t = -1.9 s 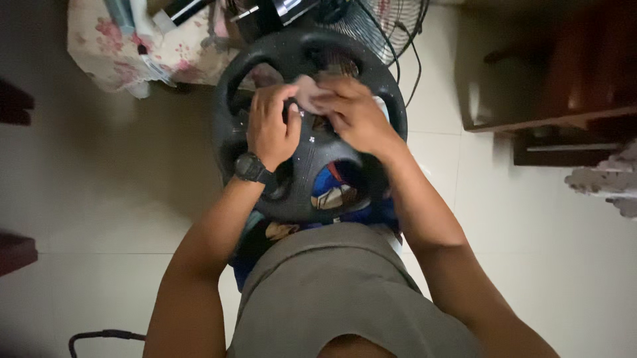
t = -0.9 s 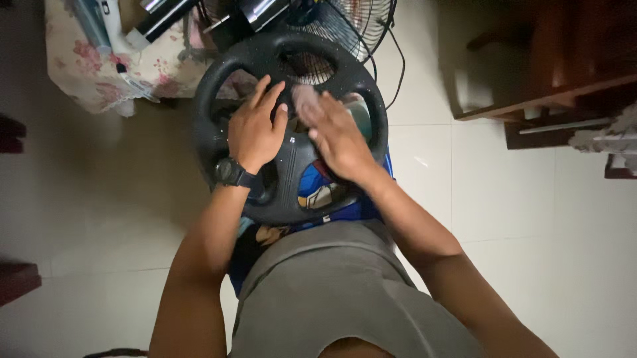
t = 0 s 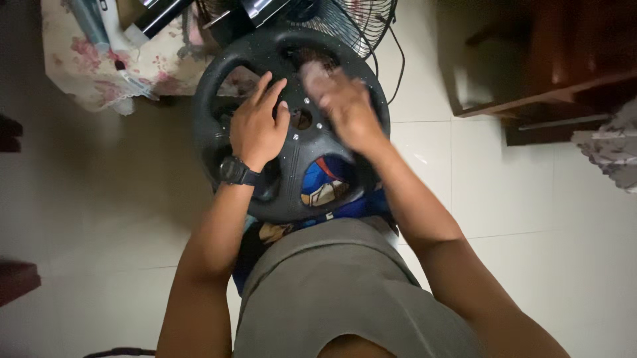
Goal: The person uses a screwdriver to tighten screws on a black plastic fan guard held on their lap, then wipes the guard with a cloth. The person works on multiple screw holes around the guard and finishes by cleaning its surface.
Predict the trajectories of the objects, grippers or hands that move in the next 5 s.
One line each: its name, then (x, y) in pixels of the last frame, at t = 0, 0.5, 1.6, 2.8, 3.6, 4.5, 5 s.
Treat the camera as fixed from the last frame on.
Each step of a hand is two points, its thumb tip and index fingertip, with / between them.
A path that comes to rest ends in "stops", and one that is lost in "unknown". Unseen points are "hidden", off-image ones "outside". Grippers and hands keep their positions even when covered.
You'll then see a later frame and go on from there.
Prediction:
pinkish cloth: (317, 80) (296, 91) (285, 91) (214, 70) (207, 94) (229, 55) (202, 123)
left hand: (282, 103)/(282, 80) (279, 104)/(277, 83) (301, 116)/(290, 81) (219, 70)/(212, 69) (201, 92)/(200, 84) (229, 56)/(218, 42) (196, 136)/(189, 119)
right hand: (325, 99)/(315, 83) (309, 116)/(293, 99) (309, 104)/(313, 72) (303, 113)/(302, 92) stops

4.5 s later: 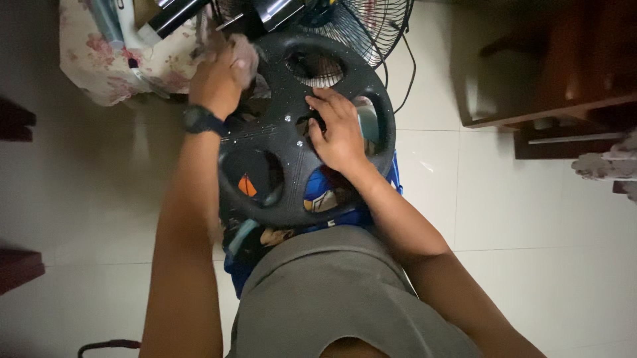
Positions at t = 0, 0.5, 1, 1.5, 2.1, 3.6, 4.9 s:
pinkish cloth: (240, 59) (210, 124) (237, 131) (233, 134) (250, 133) (243, 126) (243, 133)
left hand: (239, 60)/(229, 45) (203, 137)/(197, 120) (250, 138)/(239, 109) (245, 144)/(238, 119) (245, 131)/(245, 115) (245, 137)/(248, 127) (238, 141)/(246, 134)

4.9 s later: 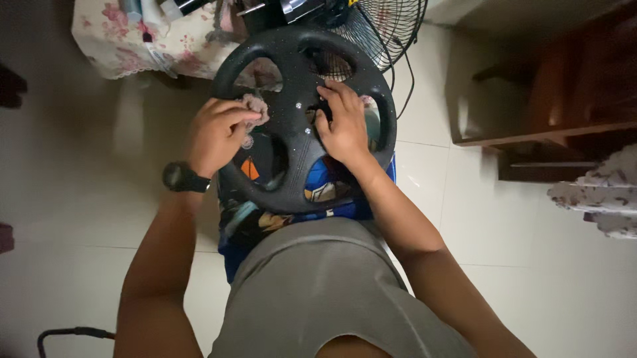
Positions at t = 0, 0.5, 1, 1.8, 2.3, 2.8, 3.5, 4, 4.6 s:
pinkish cloth: (254, 113) (276, 108) (295, 106) (296, 105) (260, 108) (231, 119) (268, 187) (233, 137) (247, 161)
left hand: (248, 122)/(257, 115) (269, 123)/(277, 116) (286, 119)/(295, 116) (287, 120)/(296, 115) (257, 122)/(265, 115) (226, 117)/(232, 107) (259, 192)/(265, 183) (222, 134)/(217, 123) (234, 153)/(228, 148)

